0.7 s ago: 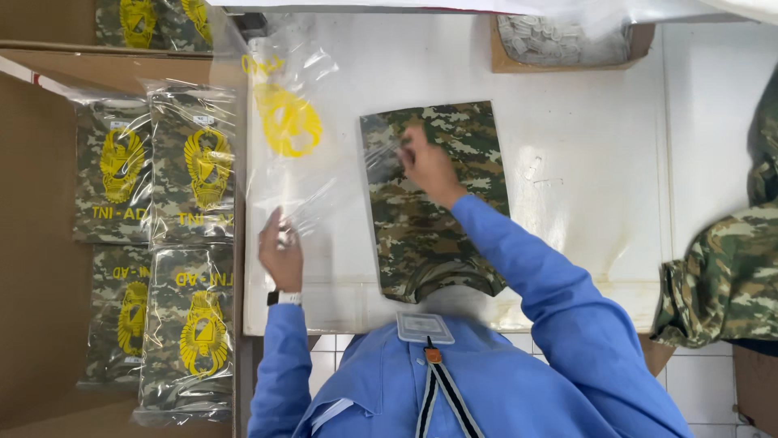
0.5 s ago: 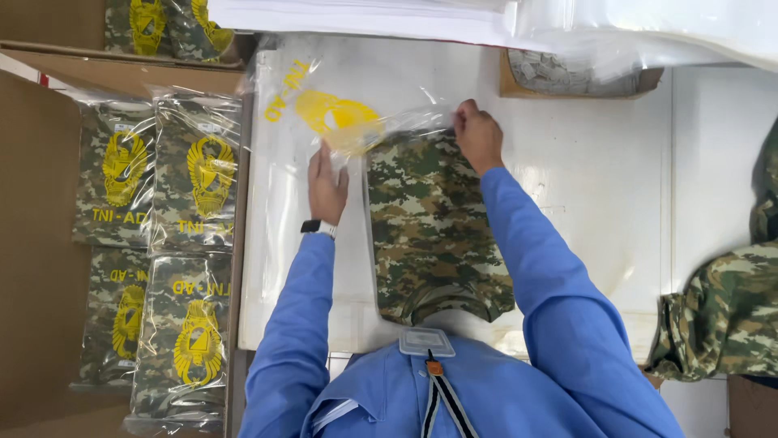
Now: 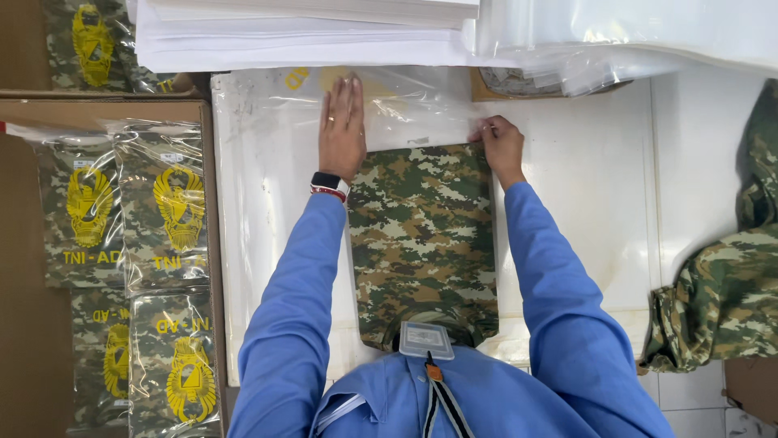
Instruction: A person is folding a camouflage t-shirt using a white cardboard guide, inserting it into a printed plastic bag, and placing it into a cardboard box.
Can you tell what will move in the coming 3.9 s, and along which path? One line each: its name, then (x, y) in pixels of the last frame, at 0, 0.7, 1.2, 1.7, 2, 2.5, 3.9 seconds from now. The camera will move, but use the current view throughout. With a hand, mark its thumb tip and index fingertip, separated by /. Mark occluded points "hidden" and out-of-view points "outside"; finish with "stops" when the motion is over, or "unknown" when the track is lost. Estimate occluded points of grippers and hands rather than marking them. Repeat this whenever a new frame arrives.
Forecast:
clear plastic bag with yellow TNI-AD print: (383, 103) (395, 127) (396, 121) (393, 123) (384, 127) (389, 131) (387, 236)
folded camouflage t-shirt: (423, 243) (423, 243) (417, 263) (423, 264) (423, 262) (418, 264) (383, 235)
left hand: (348, 125)/(353, 92) (357, 164)/(349, 134) (355, 164)/(343, 155) (350, 179)/(341, 171) (348, 213)/(348, 207) (343, 212)/(337, 197) (315, 346)/(311, 338)
right hand: (484, 130)/(480, 136) (489, 197)/(490, 200) (352, 245)/(345, 242) (350, 232)/(359, 230) (357, 236)/(354, 228) (451, 211)/(489, 192) (457, 362)/(464, 366)

